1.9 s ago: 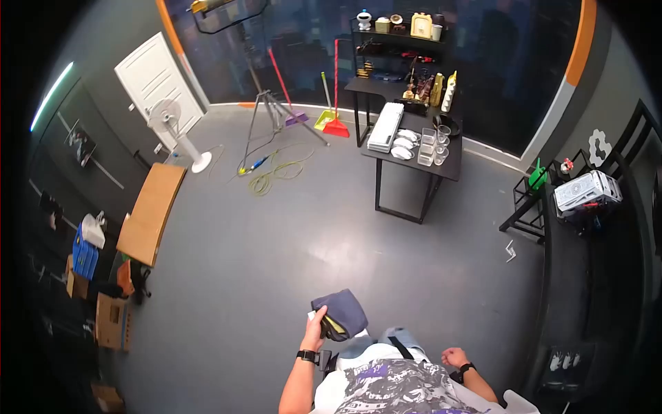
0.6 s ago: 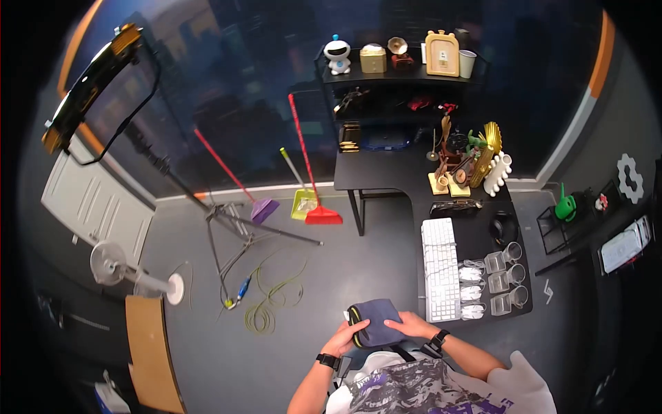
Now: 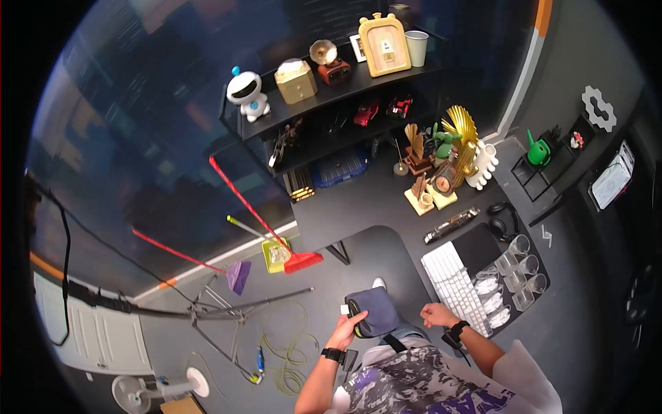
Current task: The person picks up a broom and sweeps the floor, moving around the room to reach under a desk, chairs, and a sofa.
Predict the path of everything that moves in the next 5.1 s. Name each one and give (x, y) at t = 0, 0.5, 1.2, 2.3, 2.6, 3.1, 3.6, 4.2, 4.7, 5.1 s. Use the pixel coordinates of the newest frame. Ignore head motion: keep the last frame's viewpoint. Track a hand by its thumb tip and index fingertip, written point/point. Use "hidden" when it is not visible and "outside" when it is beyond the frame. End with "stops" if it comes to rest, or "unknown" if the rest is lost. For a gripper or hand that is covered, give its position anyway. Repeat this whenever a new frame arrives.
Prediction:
dark blue zippered pouch: (373, 312) (349, 237) (360, 190) stops
red broom: (259, 219) (259, 219) (259, 219) (259, 219) (259, 219) (264, 220) (281, 237) (368, 301) (459, 354) (487, 353)
left hand: (365, 312)/(365, 304) (346, 241)/(343, 240) (368, 211)/(368, 189) (263, 240)/(268, 242) (237, 203)/(237, 205) (232, 169)/(234, 174) (262, 217)/(263, 219) (390, 357)/(378, 360) outside (529, 400)/(518, 401)
right hand: (421, 314)/(422, 318) (412, 290)/(411, 294) (380, 354)/(377, 350) (420, 302)/(416, 305) (394, 286)/(389, 287) (357, 372)/(355, 368) (331, 391)/(332, 385) outside outside outside

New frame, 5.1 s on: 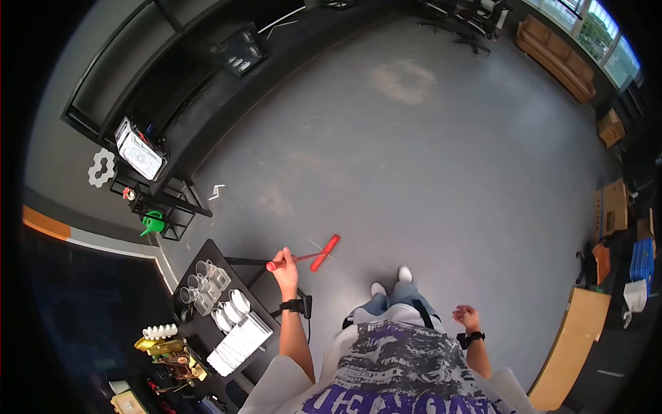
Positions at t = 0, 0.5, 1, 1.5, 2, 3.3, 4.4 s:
red broom: (304, 258) (276, 223) (260, 219) (221, 208) (169, 204) (130, 271) (160, 294)
left hand: (284, 248)/(291, 261) (250, 208)/(259, 218) (234, 207)/(243, 213) (198, 192)/(204, 195) (150, 200)/(155, 201) (95, 264)/(99, 266) (133, 288)/(135, 287)
right hand: (463, 307)/(458, 306) (437, 239)/(437, 240) (351, 113)/(348, 115) (304, 125)/(307, 128) (232, 132)/(233, 135) (134, 268)/(137, 269) (164, 290)/(168, 296)

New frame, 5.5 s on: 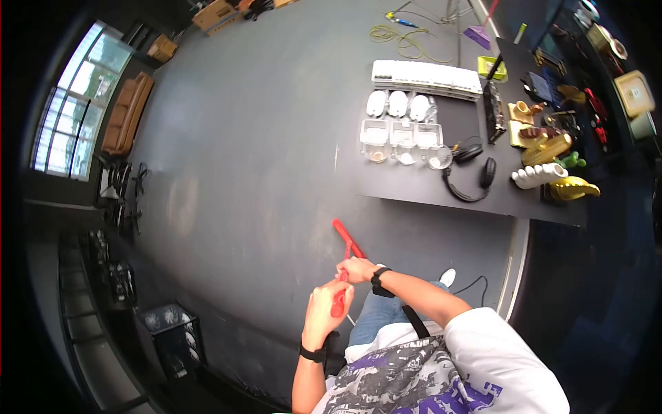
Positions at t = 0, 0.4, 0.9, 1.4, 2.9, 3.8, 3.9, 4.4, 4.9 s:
red broom: (345, 265) (489, 281) (561, 291) (530, 317) (419, 377) (453, 349) (442, 346) (360, 312) (323, 311)
left hand: (350, 289)/(347, 289) (502, 309)/(501, 299) (562, 310)/(568, 299) (520, 275)/(524, 276) (467, 327)/(464, 332) (444, 326)/(443, 332) (434, 320)/(432, 327) (367, 287)/(365, 290) (337, 289)/(334, 289)
right hand: (336, 276)/(346, 276) (464, 282)/(466, 280) (542, 286)/(543, 286) (522, 318)/(520, 318) (408, 374)/(407, 371) (449, 356)/(448, 355) (436, 351)/(435, 351) (353, 317)/(353, 317) (310, 310)/(311, 308)

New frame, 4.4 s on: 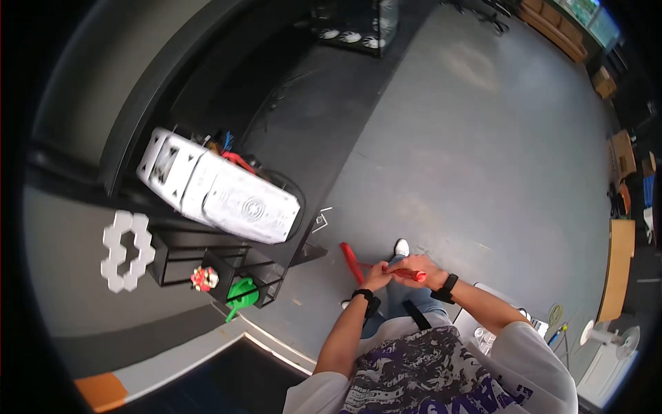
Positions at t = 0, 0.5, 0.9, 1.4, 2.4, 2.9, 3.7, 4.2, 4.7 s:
red broom: (379, 268) (397, 239) (397, 225) (454, 139) (446, 124) (402, 132) (393, 155) (478, 133) (382, 146)
left hand: (391, 272)/(386, 267) (407, 251)/(404, 245) (401, 232)/(401, 222) (457, 156)/(452, 156) (444, 136)/(440, 137) (403, 142)/(398, 140) (396, 170)/(388, 171) (487, 151)/(480, 151) (380, 155)/(374, 154)
right hand: (395, 279)/(390, 274) (418, 242)/(416, 239) (413, 220)/(406, 215) (470, 149)/(470, 147) (463, 122)/(460, 119) (424, 138)/(419, 134) (413, 155)/(410, 150) (499, 138)/(497, 135) (400, 143)/(396, 143)

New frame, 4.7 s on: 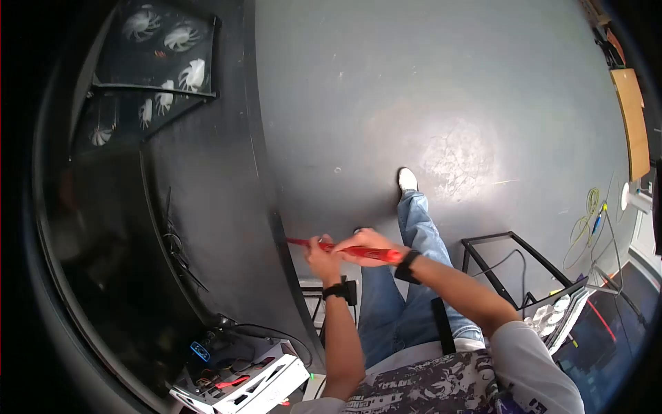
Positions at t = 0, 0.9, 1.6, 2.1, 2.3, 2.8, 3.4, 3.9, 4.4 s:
red broom: (323, 246) (480, 121) (318, 168) (348, 107) (437, 74) (525, 76) (437, 255) (368, 312) (414, 305)
left hand: (328, 239)/(321, 240) (500, 137)/(483, 141) (318, 177)/(308, 175) (352, 126)/(348, 125) (441, 96)/(428, 100) (511, 109)/(508, 100) (450, 293)/(451, 276) (375, 375)/(374, 366) (445, 351)/(443, 341)
right hand: (343, 257)/(337, 254) (549, 144)/(542, 142) (339, 162)/(335, 158) (384, 101)/(375, 95) (494, 80)/(485, 73) (548, 101)/(549, 85) (413, 240)/(421, 236) (355, 266)/(356, 268) (397, 263)/(394, 266)

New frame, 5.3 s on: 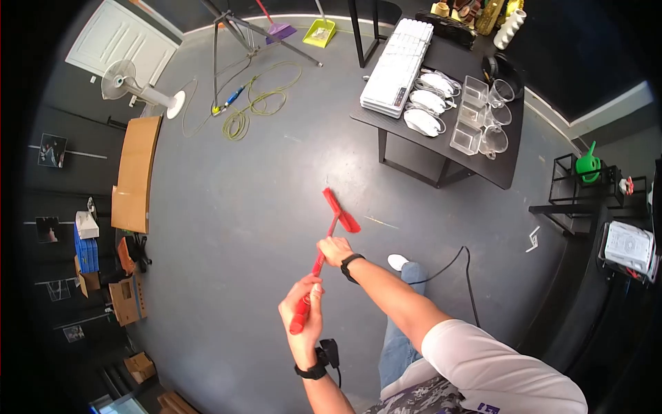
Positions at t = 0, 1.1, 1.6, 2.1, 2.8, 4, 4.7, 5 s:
red broom: (326, 246) (500, 351) (455, 325) (316, 298) (492, 377) (282, 327) (408, 406) (466, 410)
left hand: (318, 285)/(321, 287) (487, 375)/(490, 369) (427, 349)/(434, 344) (290, 342)/(293, 334) (482, 401)/(485, 396) (235, 357)/(241, 352) outside outside
right hand: (324, 253)/(325, 252) (484, 346)/(487, 343) (432, 316)/(431, 316) (291, 293)/(295, 290) (475, 367)/(475, 366) (261, 317)/(263, 315) (387, 388)/(387, 388) (454, 399)/(454, 398)

